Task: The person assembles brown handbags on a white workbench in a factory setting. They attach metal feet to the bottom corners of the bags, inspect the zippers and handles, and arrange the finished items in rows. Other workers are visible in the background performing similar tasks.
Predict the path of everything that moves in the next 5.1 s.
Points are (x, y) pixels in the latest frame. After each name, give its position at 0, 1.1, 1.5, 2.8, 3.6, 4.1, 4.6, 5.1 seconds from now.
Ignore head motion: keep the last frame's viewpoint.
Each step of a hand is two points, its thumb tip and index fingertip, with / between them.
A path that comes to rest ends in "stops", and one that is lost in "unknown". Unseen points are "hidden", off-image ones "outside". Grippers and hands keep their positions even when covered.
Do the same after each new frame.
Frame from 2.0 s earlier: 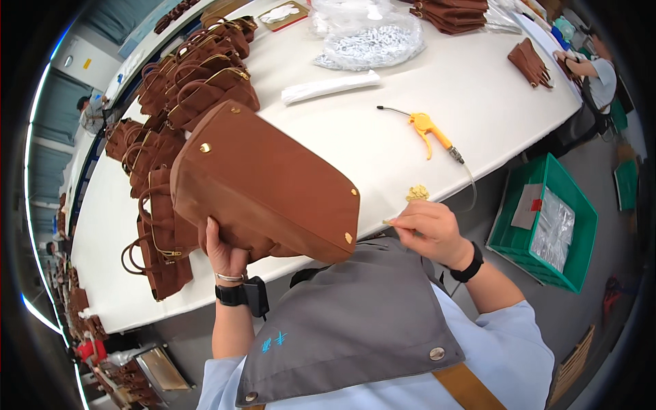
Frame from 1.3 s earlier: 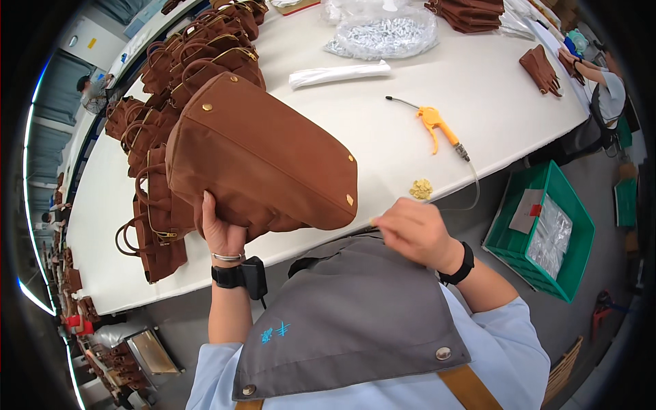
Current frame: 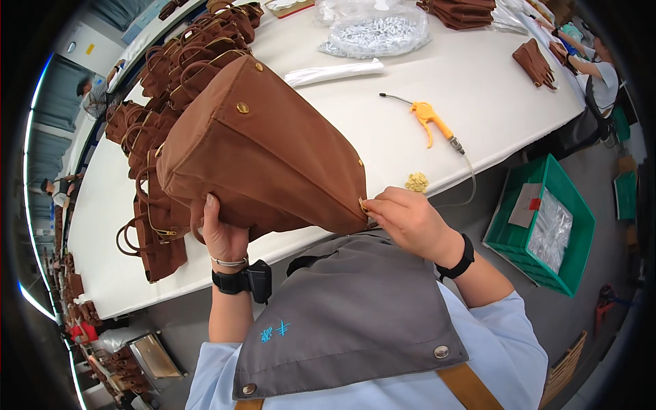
brown handbag: (256, 152) (257, 151) (279, 161) (219, 110) stops
brown handbag: (164, 203) (164, 203) (164, 203) (158, 196) (275, 211) (275, 213) (268, 209) (284, 192)
small yellow protective film: (363, 205) (405, 164) hidden hidden hidden hidden hidden hidden
left hand: (209, 200)/(213, 177) (207, 196)/(210, 175) (255, 176)/(253, 167) (151, 181)/(136, 182) (262, 189)/(267, 175) (239, 153)/(246, 150) (305, 267)/(300, 243) (310, 192)/(278, 165)
right hand: (376, 216)/(369, 204) (412, 165)/(412, 172) (419, 182)/(419, 182) (428, 178)/(425, 169) (317, 202)/(296, 183) (335, 233)/(329, 228) (313, 203)/(303, 192) (340, 176)/(338, 165)

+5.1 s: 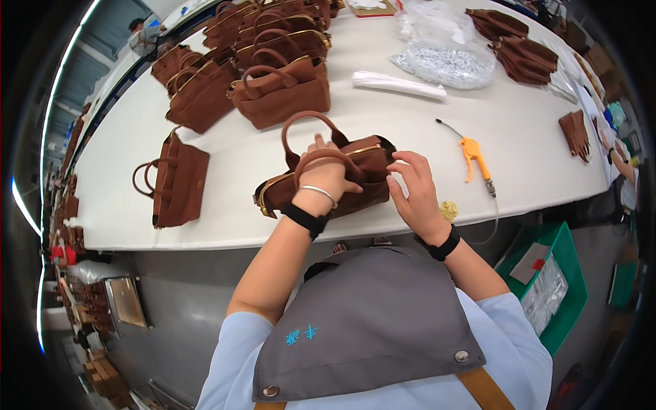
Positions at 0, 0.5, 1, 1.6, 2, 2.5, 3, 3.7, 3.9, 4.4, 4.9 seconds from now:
brown handbag: (333, 179) (331, 149) (316, 144) (327, 147) (326, 147) (327, 144) (323, 153) (317, 151) (311, 154) (313, 176) (304, 143)
small yellow protective film: hidden hidden (315, 131) (336, 153) (389, 136) (394, 138) (448, 133) hidden hidden hidden hidden
small yellow protective film: hidden hidden hidden hidden hidden hidden hidden (381, 240) (383, 250) (400, 253) (392, 233)
left hand: (354, 187)/(331, 152) (295, 155)/(295, 149) (258, 160)/(260, 141) (267, 165)/(274, 145) (274, 163)/(280, 146) (274, 167)/(276, 148) (262, 166)/(268, 152) (243, 168)/(259, 151) (249, 174)/(260, 158) (247, 218)/(272, 201) (231, 171)/(252, 154)
right hand: (393, 181)/(394, 170) (427, 174)/(426, 166) (392, 125)/(397, 109) (425, 112)/(429, 94) (406, 151)/(414, 136) (407, 167)/(412, 141) (451, 149)/(457, 139) (413, 200)/(414, 197) (413, 208)/(412, 207) (415, 214)/(420, 219) (447, 183)/(444, 191)

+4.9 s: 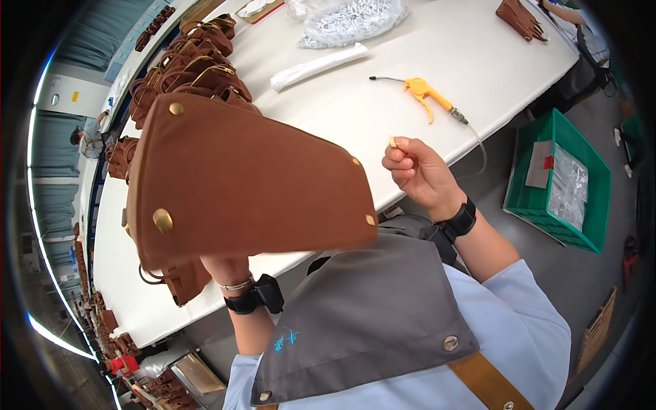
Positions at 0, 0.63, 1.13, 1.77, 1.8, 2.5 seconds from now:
brown handbag: (244, 182) (239, 174) (235, 175) (241, 185) (240, 181) (235, 171)
small yellow protective film: (370, 219) (354, 197) (370, 182) hidden hidden hidden
left hand: (197, 243)/(207, 217) (190, 244)/(194, 215) (188, 248)/(191, 218) (232, 185)/(229, 168) (233, 177)/(228, 159) (156, 243)/(139, 254)
right hand: (393, 148)/(393, 159) (365, 205)/(363, 198) (377, 175)/(379, 181) (421, 174)/(420, 172) (422, 176)/(421, 171) (406, 162)/(402, 157)

